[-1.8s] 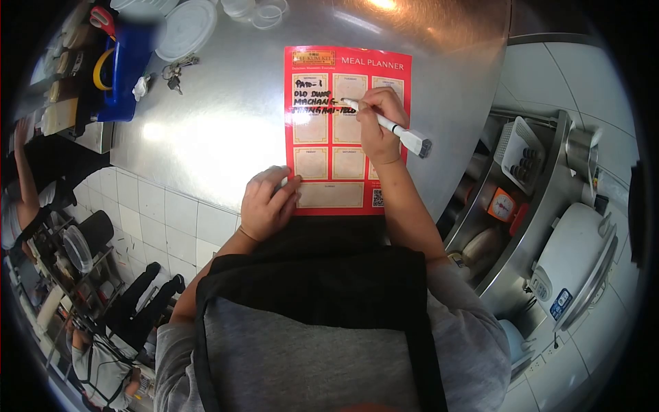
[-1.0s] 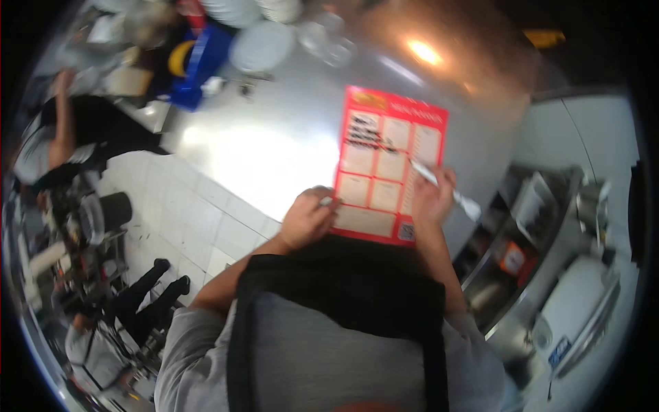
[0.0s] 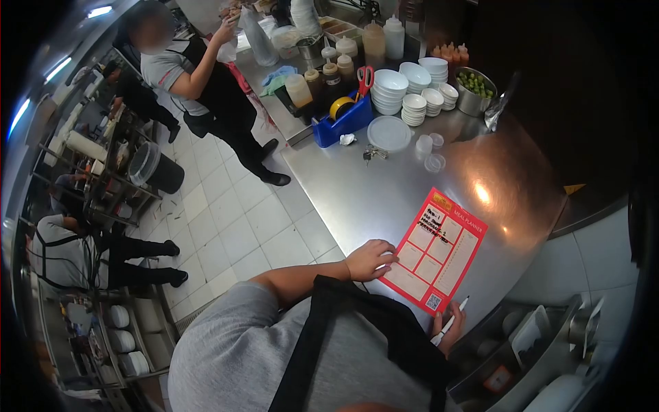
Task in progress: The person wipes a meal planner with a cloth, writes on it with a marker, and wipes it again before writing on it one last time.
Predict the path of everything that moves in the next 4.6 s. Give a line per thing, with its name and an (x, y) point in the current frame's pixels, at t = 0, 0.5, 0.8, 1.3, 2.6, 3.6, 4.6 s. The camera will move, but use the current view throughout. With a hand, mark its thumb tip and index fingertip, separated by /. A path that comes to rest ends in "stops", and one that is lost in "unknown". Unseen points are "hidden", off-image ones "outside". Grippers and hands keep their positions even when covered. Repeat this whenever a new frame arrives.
red meal planner board: (435, 251) (435, 253) (435, 252) (452, 239) (459, 240) stops
white marker with eraser cap: (450, 321) (448, 317) (440, 321) (448, 309) (464, 222) (458, 216) (460, 217)
left hand: (388, 269)/(396, 260) (379, 287)/(396, 266) (380, 282)/(396, 255) (400, 254)/(405, 240) (420, 215)/(433, 201) stops
right hand: (440, 314)/(454, 304) (430, 317)/(448, 303) (428, 316)/(439, 306) (442, 297)/(455, 291) (457, 208)/(457, 209) stops

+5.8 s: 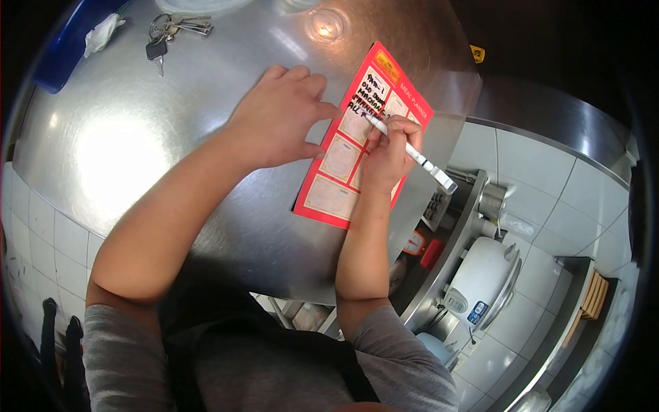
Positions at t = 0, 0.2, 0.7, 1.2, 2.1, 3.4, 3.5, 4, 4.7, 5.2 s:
white marker with eraser cap: (410, 150) (412, 152) (414, 154) (417, 156) (381, 145) (165, 100) stops
crumpled white wiping cloth: (103, 35) (103, 35) (103, 35) (103, 35) (103, 35) (103, 35) (113, 26) (402, 147) (386, 155) (381, 149)
left hand: (312, 149)/(334, 114) (312, 149)/(334, 115) (312, 148)/(335, 114) (311, 148)/(335, 113) (318, 154)/(344, 120) (320, 158)/(344, 126) (318, 162)/(344, 128) (313, 173)/(340, 145) (322, 197)/(346, 171) (320, 195)/(343, 173)
right hand: (395, 123)/(395, 128) (396, 124)/(397, 130) (398, 129)/(400, 132) (403, 131)/(404, 134) (378, 156)/(381, 140) (181, 5)/outside (133, 30)/(126, 19) (389, 149)/(399, 133) (383, 153)/(385, 144) (380, 147)/(379, 139)

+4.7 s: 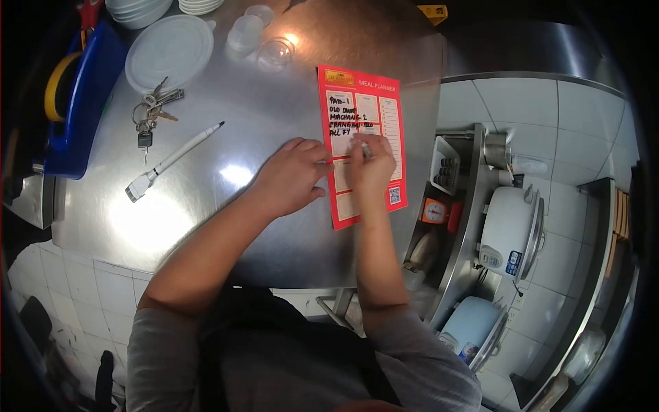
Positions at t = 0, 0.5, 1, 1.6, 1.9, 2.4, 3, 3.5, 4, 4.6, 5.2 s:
crumpled white wiping cloth: (360, 144) (354, 141) (345, 139) (355, 159) (341, 158) (338, 159) (339, 180) (380, 148) (360, 150) (352, 146) (349, 149)
left hand: (319, 195)/(332, 168) (317, 194)/(330, 170) (317, 194)/(329, 171) (316, 162)/(320, 146) (334, 170)/(332, 160) (326, 158)/(322, 156) (334, 182)/(338, 169) (319, 180)/(331, 168) (322, 191)/(337, 177) stops
right hand: (359, 142)/(359, 135) (355, 139)/(352, 132) (343, 143)/(339, 134) (357, 158)/(351, 143) (351, 160)/(353, 147) (347, 167)/(351, 159) (339, 178)/(348, 160) (379, 149)/(381, 140) (360, 146)/(361, 142) (354, 142)/(369, 131) (360, 147)/(359, 141)

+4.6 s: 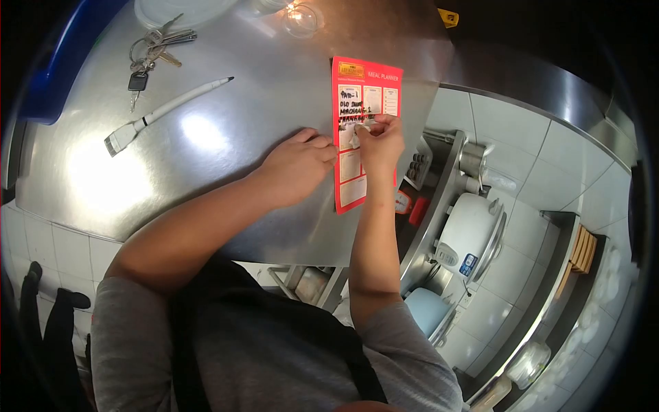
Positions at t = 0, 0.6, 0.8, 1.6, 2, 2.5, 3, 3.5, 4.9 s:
crumpled white wiping cloth: (355, 131) (351, 134) (363, 131) (349, 129) (346, 128) (343, 130) (355, 146) (363, 140) (275, 26)
left hand: (316, 170)/(332, 157) (317, 170)/(332, 158) (316, 170)/(331, 158) (315, 171)/(330, 160) (313, 170)/(329, 160) (314, 170)/(329, 160) (316, 171)/(328, 163) (316, 170)/(328, 162) (320, 183)/(333, 167)
right hand: (355, 126)/(373, 120) (360, 133)/(360, 127) (359, 130)/(373, 120) (348, 127)/(367, 116) (344, 126)/(364, 113) (343, 125)/(363, 114) (352, 151)/(357, 137) (360, 146)/(358, 136) (184, 118)/(183, 109)

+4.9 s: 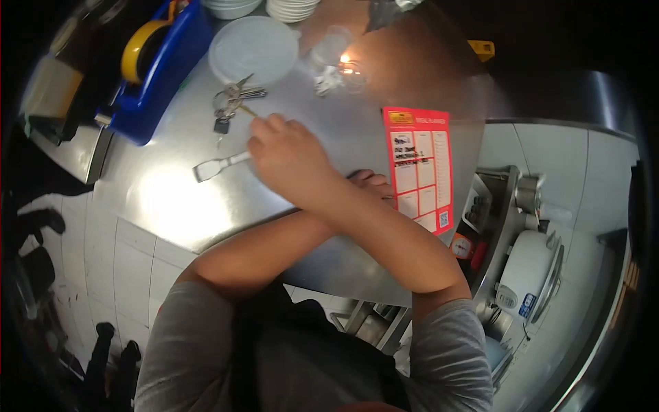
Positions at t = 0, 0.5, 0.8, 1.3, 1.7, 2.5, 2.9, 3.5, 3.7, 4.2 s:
red meal planner board: (420, 170) (419, 178) (412, 180) (407, 176) stops
white marker with eraser cap: (243, 158) (483, 205) (451, 222) (432, 184) (430, 179) (434, 180) (438, 180) (443, 184) stops
left hand: (379, 221)/(390, 206) (377, 200)/(391, 176) (374, 196)/(388, 164) (370, 199)/(384, 165) (369, 198)/(383, 166) (369, 196)/(382, 165) (369, 197)/(382, 165) (371, 199)/(384, 167) (373, 197)/(384, 172) (377, 141)/(358, 154)
right hand: (263, 158)/(261, 151) (487, 193)/(485, 191) (448, 208)/(453, 205) (411, 164)/(416, 165) (407, 161)/(411, 163) (412, 162)/(416, 164) (419, 162)/(422, 165) (431, 169)/(432, 170) (437, 171)/(437, 167) (435, 162)/(430, 156)

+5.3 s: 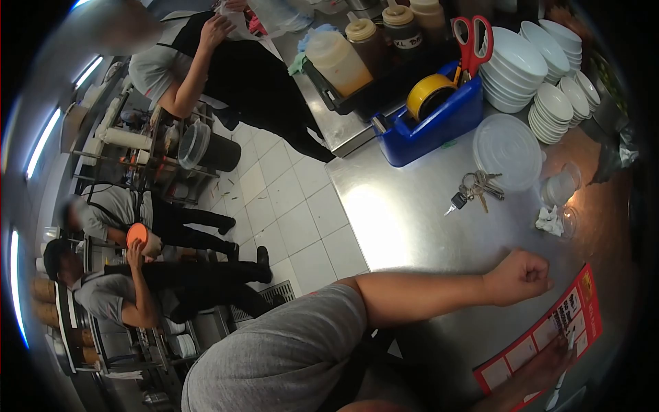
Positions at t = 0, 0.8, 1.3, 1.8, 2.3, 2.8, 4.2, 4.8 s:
right hand: (570, 356)/(573, 343) (568, 356)/(572, 345) (568, 356)/(571, 346) (569, 355)/(571, 347) (567, 356)/(571, 345) (565, 346)/(570, 342) (582, 338)/(592, 336) (586, 347)/(598, 336)

